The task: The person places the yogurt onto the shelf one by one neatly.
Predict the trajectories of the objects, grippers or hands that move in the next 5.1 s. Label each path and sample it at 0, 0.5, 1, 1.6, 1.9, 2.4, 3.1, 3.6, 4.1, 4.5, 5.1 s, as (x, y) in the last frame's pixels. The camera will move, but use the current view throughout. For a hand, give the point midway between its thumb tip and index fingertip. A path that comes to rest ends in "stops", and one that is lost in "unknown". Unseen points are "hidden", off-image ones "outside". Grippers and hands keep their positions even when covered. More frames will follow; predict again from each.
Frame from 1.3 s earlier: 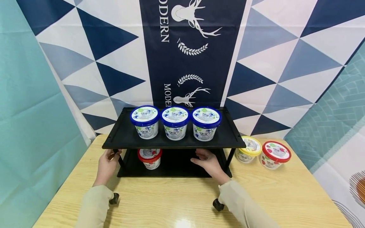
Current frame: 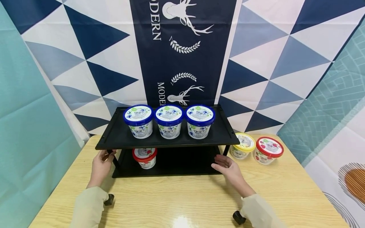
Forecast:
right hand: (221, 160) (232, 160) (257, 163) (274, 165) (279, 164) (285, 162) (284, 156) (281, 155) (273, 152) (274, 150) (276, 149)

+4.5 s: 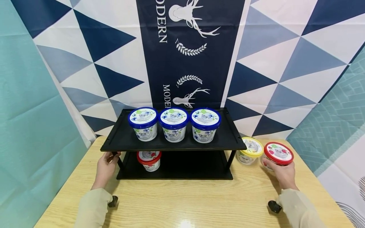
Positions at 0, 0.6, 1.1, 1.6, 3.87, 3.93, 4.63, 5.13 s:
red-lidded yogurt tub: (277, 156) (277, 156) (277, 156) (279, 157) (277, 162) (277, 162) (269, 165) (265, 167)
right hand: (283, 156) (285, 156) (285, 156) (286, 157) (281, 162) (280, 162) (273, 166) (270, 169)

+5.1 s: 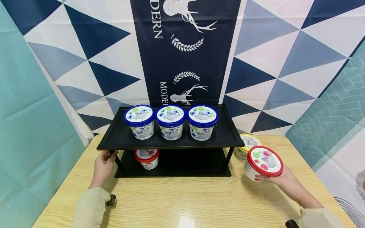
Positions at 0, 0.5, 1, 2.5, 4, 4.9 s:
red-lidded yogurt tub: (263, 163) (258, 166) (253, 168) (240, 169) (227, 168) (219, 165)
right hand: (269, 165) (262, 167) (257, 170) (245, 169) (232, 167) (225, 165)

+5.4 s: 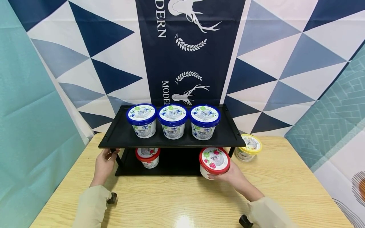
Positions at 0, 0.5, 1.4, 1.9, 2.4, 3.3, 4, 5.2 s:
red-lidded yogurt tub: (214, 163) (210, 162) (202, 160) (197, 160) (192, 159) (184, 159) (180, 159) (176, 158)
right hand: (219, 163) (215, 161) (207, 158) (201, 157) (197, 155) (190, 155) (186, 156) (181, 155)

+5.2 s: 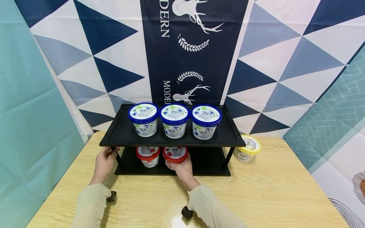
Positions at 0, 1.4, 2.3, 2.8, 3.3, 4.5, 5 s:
right hand: (181, 155) (179, 153) (182, 156) (195, 156) (209, 157) (237, 160) (251, 160)

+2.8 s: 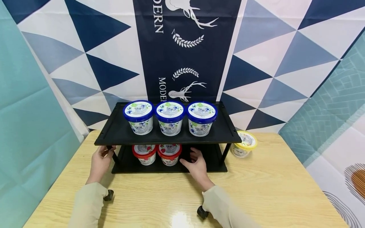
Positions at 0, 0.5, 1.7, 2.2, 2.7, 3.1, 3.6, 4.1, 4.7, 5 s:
right hand: (192, 153) (206, 153) (234, 156) (247, 156) (255, 155) (258, 154) (257, 153) (256, 151) (256, 150) unknown

